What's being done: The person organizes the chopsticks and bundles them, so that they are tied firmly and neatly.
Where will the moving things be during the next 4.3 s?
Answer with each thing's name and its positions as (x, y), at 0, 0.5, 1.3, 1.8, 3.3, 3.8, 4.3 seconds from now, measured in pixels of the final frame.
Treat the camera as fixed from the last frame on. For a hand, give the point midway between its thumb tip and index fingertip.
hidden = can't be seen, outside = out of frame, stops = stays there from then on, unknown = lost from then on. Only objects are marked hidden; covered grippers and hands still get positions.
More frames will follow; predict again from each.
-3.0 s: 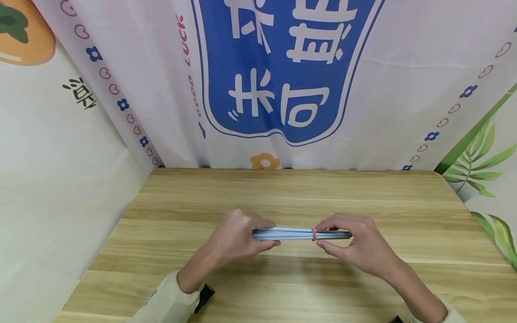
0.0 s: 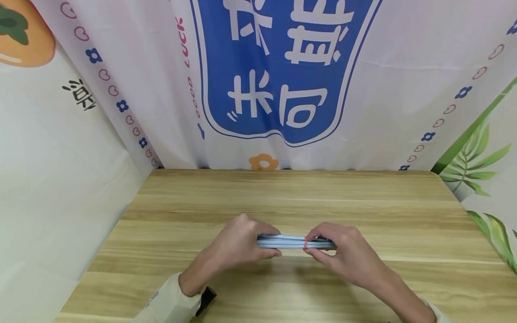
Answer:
bundle of light blue chopsticks: (292, 242) (290, 241) (293, 244) (294, 237) (298, 232) (296, 222) (294, 215)
red rubber band: (305, 243) (303, 243) (302, 245) (295, 238) (301, 232) (298, 223) (296, 215)
left hand: (273, 246) (270, 244) (276, 247) (269, 242) (257, 233) (258, 221) (259, 215)
right hand: (298, 248) (296, 247) (292, 246) (309, 242) (327, 235) (322, 226) (316, 219)

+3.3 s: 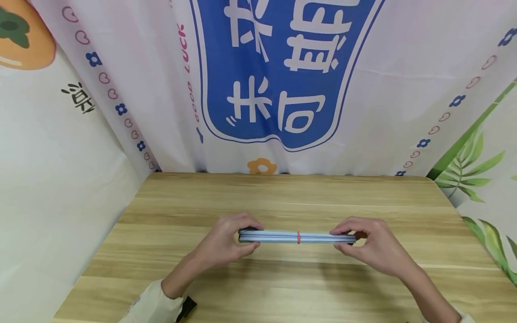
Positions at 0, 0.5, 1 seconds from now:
bundle of light blue chopsticks: (296, 237) (294, 227) (292, 220)
red rubber band: (299, 237) (296, 228) (294, 220)
left hand: (255, 238) (256, 226) (257, 219)
right hand: (325, 240) (319, 231) (313, 224)

